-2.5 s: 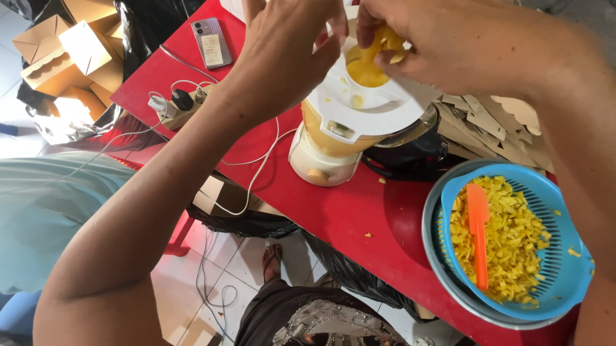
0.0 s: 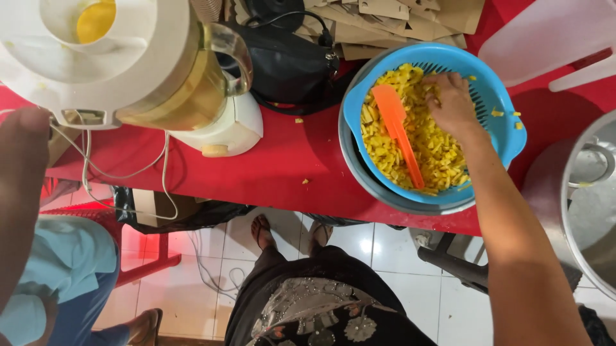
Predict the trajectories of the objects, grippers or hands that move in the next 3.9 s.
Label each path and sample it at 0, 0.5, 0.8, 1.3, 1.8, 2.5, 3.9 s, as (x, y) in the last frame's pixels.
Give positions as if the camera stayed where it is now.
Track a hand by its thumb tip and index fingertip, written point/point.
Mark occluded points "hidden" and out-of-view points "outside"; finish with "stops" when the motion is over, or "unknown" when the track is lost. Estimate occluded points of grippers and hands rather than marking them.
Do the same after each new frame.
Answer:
handful of chopped yellow pieces: hidden hidden (452, 121) (454, 78) outside (120, 3) outside
right hand: (427, 94)/(424, 82) (404, 149)/(409, 122) (441, 124)/(442, 110) (439, 99)/(438, 88) (157, 7)/outside (123, 10)/(101, 1) (202, 1)/outside

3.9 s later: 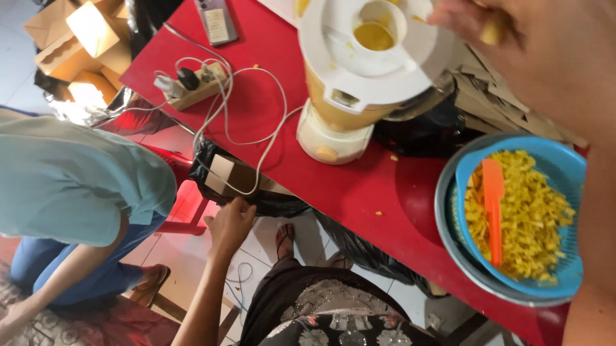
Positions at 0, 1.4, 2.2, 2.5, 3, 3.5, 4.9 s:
handful of chopped yellow pieces: hidden hidden hidden (577, 177) outside (392, 23) hidden
left hand: (253, 207)/(248, 214) (241, 247)/(237, 250) (234, 257)/(229, 261) (236, 235)/(234, 241) (231, 239)/(231, 243) (227, 245)/(228, 248) (216, 238)/(216, 242)
right hand: (452, 37)/(475, 31) (522, 206)/(532, 190) (533, 191)/(548, 185) (557, 178)/(568, 169) (404, 16)/outside (407, 35)/(378, 26) unknown

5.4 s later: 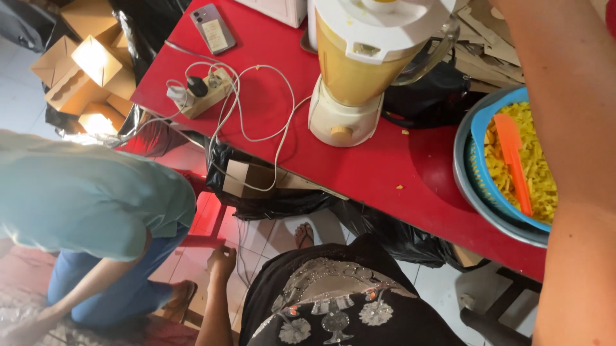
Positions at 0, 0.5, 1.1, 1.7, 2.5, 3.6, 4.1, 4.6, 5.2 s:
handful of chopped yellow pieces: hidden hidden hidden (559, 166) (583, 137) outside outside (487, 25) hidden
left hand: (232, 249)/(231, 252) (268, 285)/(265, 286) (287, 326)/(286, 326) (287, 319)/(286, 319) (268, 272)/(268, 273) (252, 279)/(253, 281) (253, 275)/(253, 278) (261, 280)/(260, 282) (282, 294)/(279, 296)

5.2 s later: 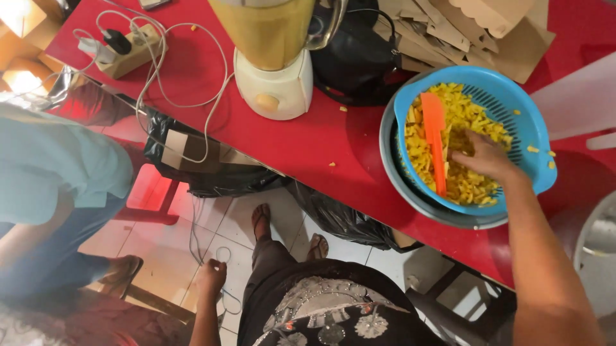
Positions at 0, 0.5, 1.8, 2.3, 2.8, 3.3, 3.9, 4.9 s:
left hand: (223, 263)/(221, 266) (234, 267)/(233, 270) (221, 230)/(221, 233) (219, 201)/(219, 207) (226, 203)/(222, 206) (265, 184)/(261, 182) (213, 198)/(209, 203) (281, 118)/(253, 114)
right hand: (451, 152)/(467, 129) (460, 174)/(458, 160) (455, 130)/(463, 131) (460, 149)/(467, 153) (457, 153)/(469, 149) (451, 149)/(457, 144) (475, 155)/(473, 148) (475, 151)/(476, 137)

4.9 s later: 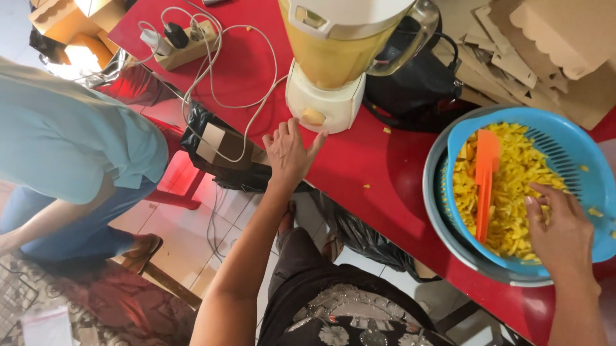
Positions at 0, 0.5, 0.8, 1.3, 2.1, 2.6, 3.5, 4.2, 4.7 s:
right hand: (531, 202)/(535, 186) (537, 211)/(539, 195) (539, 212)/(539, 195) (536, 207)/(535, 192) (534, 204)/(532, 191) (533, 206)/(529, 193) stops

